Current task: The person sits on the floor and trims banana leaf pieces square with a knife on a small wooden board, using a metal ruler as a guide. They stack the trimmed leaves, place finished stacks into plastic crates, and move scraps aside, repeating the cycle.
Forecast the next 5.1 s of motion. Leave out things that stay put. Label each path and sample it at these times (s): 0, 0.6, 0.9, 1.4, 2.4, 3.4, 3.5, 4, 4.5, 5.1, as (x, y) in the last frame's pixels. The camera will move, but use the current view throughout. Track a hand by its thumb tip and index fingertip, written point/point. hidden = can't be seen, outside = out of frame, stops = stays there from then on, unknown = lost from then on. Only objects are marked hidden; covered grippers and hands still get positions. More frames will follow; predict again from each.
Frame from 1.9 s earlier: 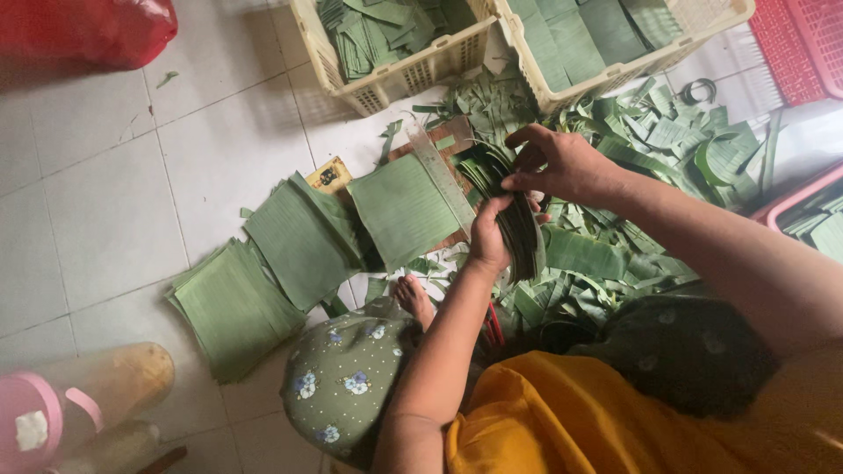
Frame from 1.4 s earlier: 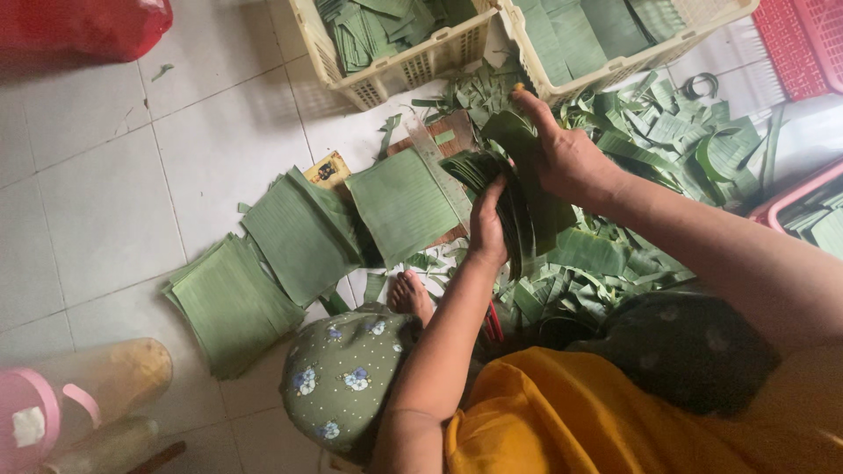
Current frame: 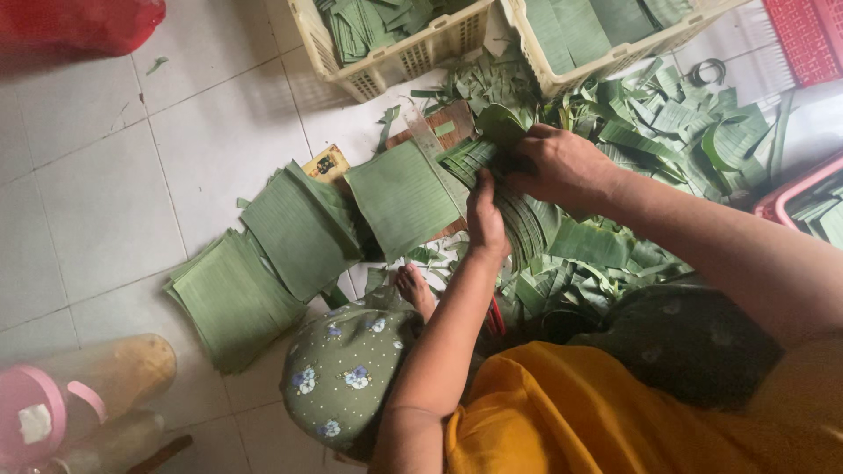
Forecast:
bundle of narrow banana leaf strips: (507, 191) (509, 188) (510, 194) (509, 191) (510, 193) (508, 189) (506, 190) (512, 187) (516, 181) (524, 172)
left hand: (481, 172)/(502, 158) (496, 178)/(503, 165) (492, 176)/(498, 171) (488, 170)/(501, 161) (502, 181)/(494, 175) (490, 182)/(504, 170) (492, 185)/(505, 173) (465, 174)/(498, 154) (457, 176)/(509, 155) (406, 286)/(425, 222)
right hand: (511, 185)/(514, 160) (514, 183)/(523, 156) (561, 159)/(566, 141) (518, 196)/(530, 161) (562, 155)/(562, 151) (531, 169)/(525, 155) (537, 166)/(537, 154) (513, 203)/(511, 154) (515, 211)/(519, 169) (521, 159)/(512, 129)

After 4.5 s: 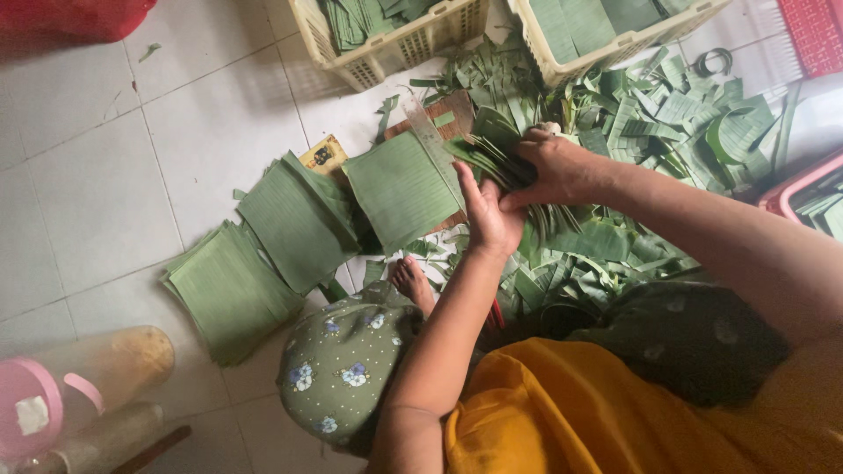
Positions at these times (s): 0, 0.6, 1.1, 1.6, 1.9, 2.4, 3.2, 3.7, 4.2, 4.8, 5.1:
bundle of narrow banana leaf strips: (516, 171) (524, 162) (523, 83) hidden hidden hidden hidden hidden hidden hidden hidden
stack of square banana leaf sheets: (402, 190) (402, 190) (402, 190) (411, 212) (417, 214) (430, 199) (428, 194) (428, 199) (428, 206) (425, 207) (440, 197)
metal ruler: (444, 169) (444, 169) (444, 169) (444, 169) (459, 195) (452, 214) (455, 222) (455, 228) (457, 231) (455, 233) (472, 228)
left hand: (456, 167)/(509, 144) (404, 280)/(423, 214) (407, 242)/(397, 223) (464, 254)/(452, 217) (469, 248)/(460, 208) (465, 235)/(440, 192) (466, 238)/(444, 185) (468, 247)/(444, 193) (464, 256)/(439, 201) (457, 259)/(432, 205) (468, 245)/(449, 193)
right hand: (515, 202)/(519, 159) (522, 149)/(512, 118) (517, 68)/(512, 57) outside (491, 231)/(508, 206) (492, 275)/(501, 242) (501, 204)/(508, 190) (478, 195)/(504, 181) (472, 212)/(477, 198) (477, 214)/(487, 204) (496, 195)/(505, 183)

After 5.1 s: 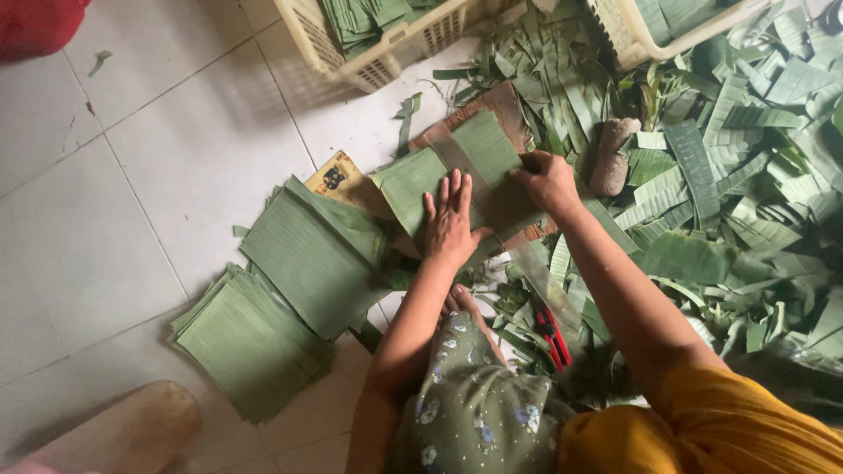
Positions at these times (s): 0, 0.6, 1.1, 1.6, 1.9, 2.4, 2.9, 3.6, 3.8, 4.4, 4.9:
metal ruler: (501, 224) (492, 207) (501, 210) (501, 210) (501, 210) (501, 210) (491, 207) (493, 219) stops
red-handled knife: (552, 334) (552, 334) (552, 334) (552, 316) (575, 331) (632, 253) (555, 249) (543, 220) (502, 180) (479, 161) (497, 188)
left hand: (488, 229)/(463, 175) (489, 218)/(460, 161) (487, 218)/(458, 160) (491, 216)/(461, 158) (497, 214)/(472, 154) (499, 214)/(490, 155) (497, 217)/(488, 159) (498, 221)/(462, 157) (495, 229)/(462, 161) (500, 232)/(465, 164) (496, 221)/(462, 158)
right hand: (515, 171)/(524, 155) (527, 256)/(532, 253) (616, 234)/(621, 235) (547, 337)/(560, 331) (591, 353)/(587, 342) (625, 266)/(630, 241) (545, 257)/(559, 245) (538, 235)/(549, 212) (504, 195)/(516, 183) (477, 174)/(491, 168) (496, 202)/(515, 196)

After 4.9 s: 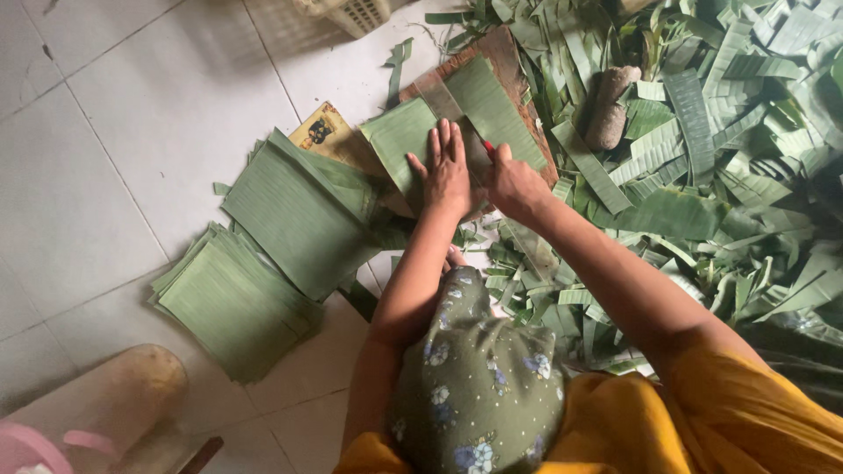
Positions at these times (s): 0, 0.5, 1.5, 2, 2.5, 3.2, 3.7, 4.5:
red-handled knife: (489, 149) (527, 206) (470, 111) (493, 153) (538, 209) (471, 117) (560, 244) (565, 260)
right hand: (485, 169)/(504, 164) (525, 224)/(537, 216) (469, 132)/(479, 124) (496, 168)/(510, 163) (538, 223)/(551, 216) (472, 130)/(488, 125) (551, 246)/(564, 239) (497, 129)/(527, 99)

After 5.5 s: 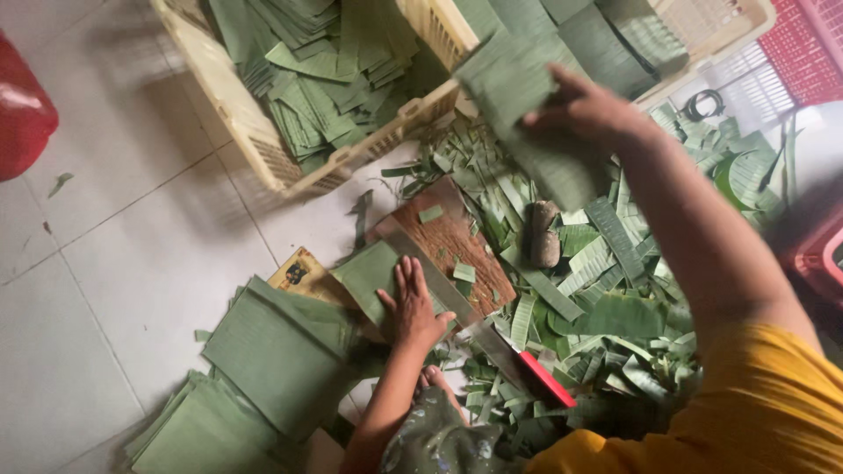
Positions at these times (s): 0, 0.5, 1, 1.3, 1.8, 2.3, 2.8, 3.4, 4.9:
stack of square banana leaf sheets: (391, 286) (391, 286) (391, 286) (391, 286) (391, 286) (391, 286) (391, 286) (395, 277) (427, 266)
metal ruler: (454, 305) (454, 305) (454, 305) (454, 305) (454, 305) (454, 305) (449, 295) (515, 227) (515, 227)
stack of rectangular banana leaf pieces: (533, 118) (643, 58) (636, 62) (634, 54) (635, 36) (635, 36) hidden hidden hidden
left hand: (452, 314)/(411, 259) (438, 350)/(396, 293) (436, 358)/(393, 303) (438, 353)/(395, 298) (442, 336)/(400, 280) (447, 328)/(405, 272) (449, 309)/(411, 252) (465, 298)/(427, 236) (454, 294)/(422, 247)
right hand: (532, 123)/(552, 67) (642, 59)/(655, 19) (623, 91)/(659, 64) (624, 96)/(669, 32) (641, 75)/(673, 26) (638, 67)/(656, 45) (467, 329)/(472, 280) (459, 262)/(465, 239) (466, 250)/(469, 229)

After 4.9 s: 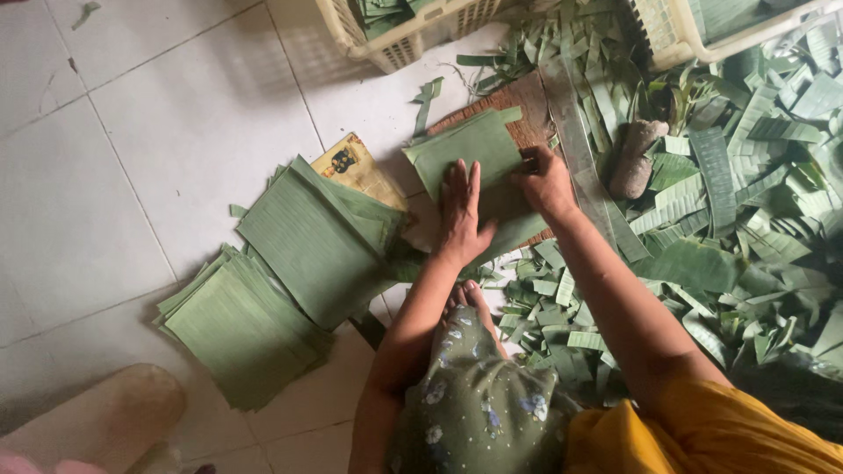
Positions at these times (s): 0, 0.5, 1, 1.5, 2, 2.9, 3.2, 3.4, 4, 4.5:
stack of square banana leaf sheets: (477, 184) (501, 166) stops
metal ruler: (577, 161) (578, 156) (519, 201) (511, 197) (518, 210) stops
red-handled knife: (597, 297) (597, 297) (597, 297) (597, 297) (598, 290) (637, 216) (623, 230) (612, 210) (508, 148) (508, 146)
left hand: (494, 222)/(472, 164) (495, 211)/(478, 159) (495, 207)/(476, 152) (494, 208)/(485, 151) (509, 214)/(484, 150) (510, 216)/(509, 155) (510, 218)/(509, 158) (510, 217)/(498, 151) (507, 220)/(484, 157) (509, 221)/(480, 158)
right hand: (514, 178)/(522, 155) (579, 217)/(600, 194) (544, 242)/(545, 233) (533, 241)/(537, 236) (572, 294)/(583, 277) (651, 191)/(627, 197) (631, 211)/(603, 221) (585, 205)/(582, 208) (495, 168)/(513, 161) (491, 165)/(506, 159)

